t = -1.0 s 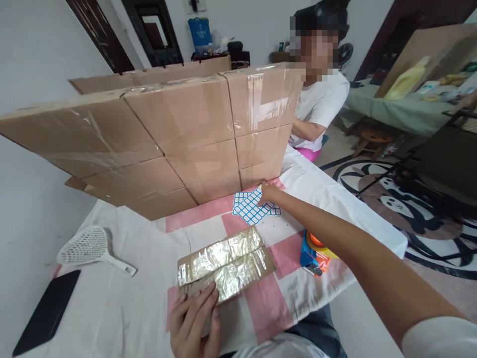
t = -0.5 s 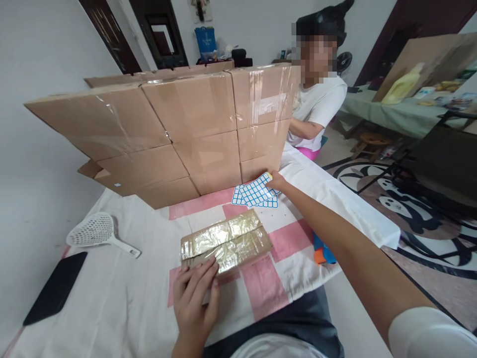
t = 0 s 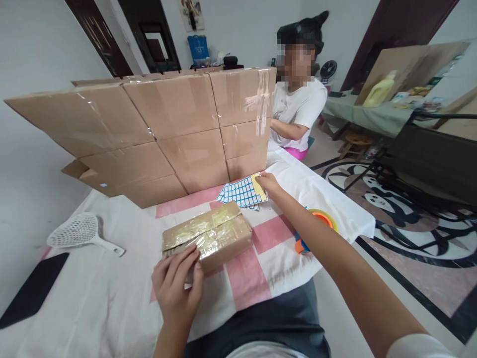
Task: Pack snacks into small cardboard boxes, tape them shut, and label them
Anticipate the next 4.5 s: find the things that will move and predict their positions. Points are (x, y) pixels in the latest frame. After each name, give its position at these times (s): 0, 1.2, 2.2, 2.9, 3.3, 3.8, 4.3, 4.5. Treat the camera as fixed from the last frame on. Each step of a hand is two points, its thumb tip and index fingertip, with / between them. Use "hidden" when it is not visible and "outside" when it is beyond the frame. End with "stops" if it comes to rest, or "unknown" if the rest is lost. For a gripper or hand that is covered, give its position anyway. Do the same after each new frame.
small cardboard box with glossy yellowish tape: (208, 239) (189, 256) (189, 256) (189, 256) (209, 243) (206, 249) stops
blue-and-white label sheet with exposed yellow backing: (245, 191) (258, 212) (253, 176) (250, 196) stops
small blue-bordered label: hidden hidden (207, 222) (229, 230) (247, 228) (237, 246) (233, 248) (292, 166)
left hand: (197, 263)/(200, 254) (237, 233)/(239, 214) (189, 227)/(195, 220) (236, 234)/(234, 208) (195, 229)/(188, 216) (196, 236)/(188, 221) stops
right hand: (256, 179)/(255, 179) (242, 226)/(238, 222) (254, 197)/(252, 199) (242, 225)/(238, 228) (255, 225)/(255, 226) (247, 243)/(247, 241) (244, 243)/(246, 238) (251, 248)/(255, 223)

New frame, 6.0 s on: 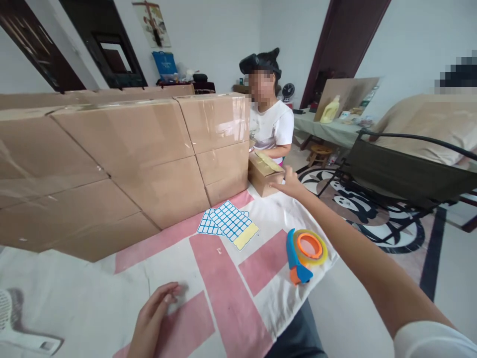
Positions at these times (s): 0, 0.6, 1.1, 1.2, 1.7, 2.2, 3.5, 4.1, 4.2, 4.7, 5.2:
blue and orange tape dispenser with yellow tape: (306, 253) (302, 239) (274, 223) (275, 222) (274, 218) stops
small cardboard box with torn corrugated flap: hidden hidden outside outside outside outside hidden (170, 304) (172, 312) (174, 316) (169, 289)
silvery snack pouch: hidden hidden (17, 241) (17, 241) (17, 241) (3, 222) hidden (142, 305) (135, 314) (167, 299) (171, 285)
left hand: (173, 292)/(178, 287) (186, 298)/(193, 293) (120, 357)/(136, 344) unknown
right hand: (274, 187)/(284, 174) (303, 224)/(303, 218) (263, 207)/(263, 200) (258, 210)/(258, 199) (87, 282)/(92, 273) outside unknown

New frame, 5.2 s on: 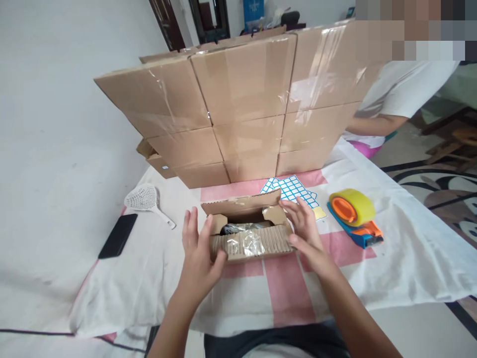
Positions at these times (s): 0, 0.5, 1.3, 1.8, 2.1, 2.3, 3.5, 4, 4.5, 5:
blue and orange tape dispenser with yellow tape: (354, 215) (354, 215) (352, 219) (341, 220) (338, 249) (331, 260) (339, 275) (355, 283) stops
left hand: (218, 245)/(212, 217) (242, 252)/(239, 246) (234, 243)/(239, 222) (249, 251)/(247, 225) (323, 291)/(315, 262) (338, 280)/(339, 291) (327, 327)/(310, 344) (342, 339)/(328, 352) (337, 324)/(327, 346) (340, 327)/(319, 345)
right hand: (290, 234)/(293, 202) (288, 219)/(279, 207) (360, 222)/(366, 212) (343, 214)/(336, 209) (365, 231)/(333, 231) (361, 250)/(335, 261) (382, 248)/(336, 239) (379, 275)/(362, 265) (381, 271)/(363, 261) (390, 277)/(372, 265)

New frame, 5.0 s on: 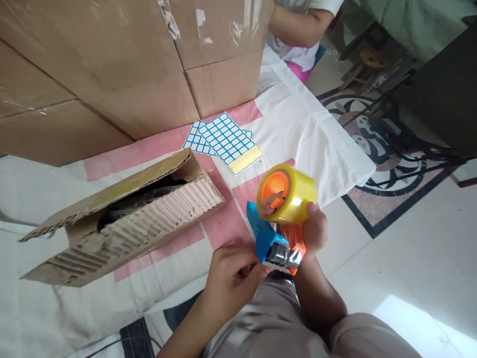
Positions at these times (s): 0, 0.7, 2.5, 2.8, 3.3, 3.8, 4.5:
blue and orange tape dispenser with yellow tape: (282, 214) (284, 213) (275, 158) stops
small cardboard box with torn corrugated flap: (130, 219) (130, 219) (133, 213) (139, 206) (145, 206) (133, 205) (149, 206)
strip of clear tape: hidden hidden hidden (141, 191) (151, 192) (145, 197) (157, 190)
left hand: (269, 261)/(252, 284) (271, 261)/(258, 279) (139, 244)/(93, 226) (152, 224)/(119, 184) (174, 238)/(159, 198) (171, 276)/(129, 193) (178, 253)/(172, 209)
right hand: (311, 198)/(296, 192) (312, 192)/(280, 199) unknown

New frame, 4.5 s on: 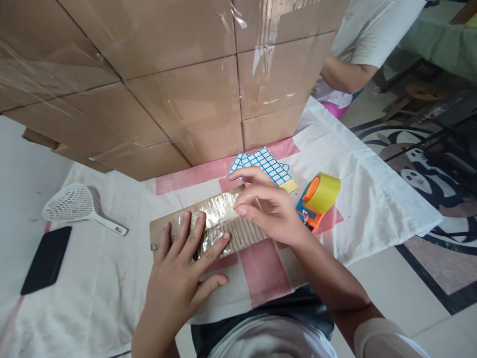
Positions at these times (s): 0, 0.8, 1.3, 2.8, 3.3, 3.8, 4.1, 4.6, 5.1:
blue-and-white label sheet with exposed yellow backing: (270, 168) (270, 168) (270, 168) (270, 168) (270, 168) (270, 168) (262, 173) (262, 173) (278, 220)
small cardboard box with torn corrugated flap: (209, 229) (212, 228) (210, 226) (208, 227) (208, 232) (210, 235) (211, 235) (207, 248) (205, 254)
left hand: (226, 276)/(227, 235) (230, 273)/(202, 218) (230, 263)/(212, 219) (216, 255)/(229, 239) (229, 254)/(250, 236) (231, 260)/(251, 243) (239, 259)/(251, 241) (246, 277)/(255, 258) (261, 288)/(264, 276)
right hand: (234, 212)/(236, 215) (241, 225)/(242, 227) (232, 226)/(225, 215) (231, 208)/(225, 176) (233, 197)/(229, 189) (261, 172)/(259, 170) (263, 181)/(278, 164) (272, 179)/(274, 162) (300, 247)/(307, 221)

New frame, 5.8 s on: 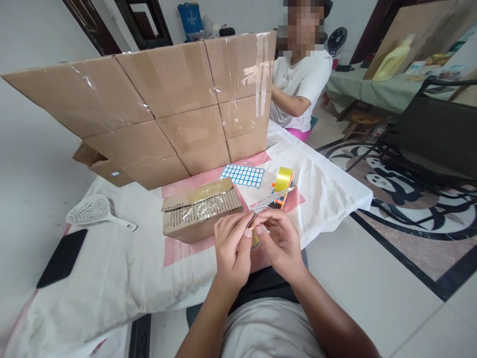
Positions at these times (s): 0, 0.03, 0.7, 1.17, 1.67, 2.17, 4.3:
blue-and-white label sheet with exposed yellow backing: (265, 205) (264, 205) (262, 168) (247, 179) stops
small blue-bordered label: hidden hidden (191, 217) (200, 220) (219, 222) (240, 207) (235, 230)
left hand: (246, 230)/(255, 214) (246, 230)/(255, 215) (194, 224)/(190, 209) (202, 224)/(201, 212) (221, 227)/(214, 206) (213, 225)/(210, 207) unknown
right hand: (257, 228)/(259, 217) (257, 229)/(259, 217) (282, 160)/(284, 158) (254, 182)/(259, 175) (224, 222)/(223, 220) (238, 202)/(242, 210) (235, 226)/(236, 230)

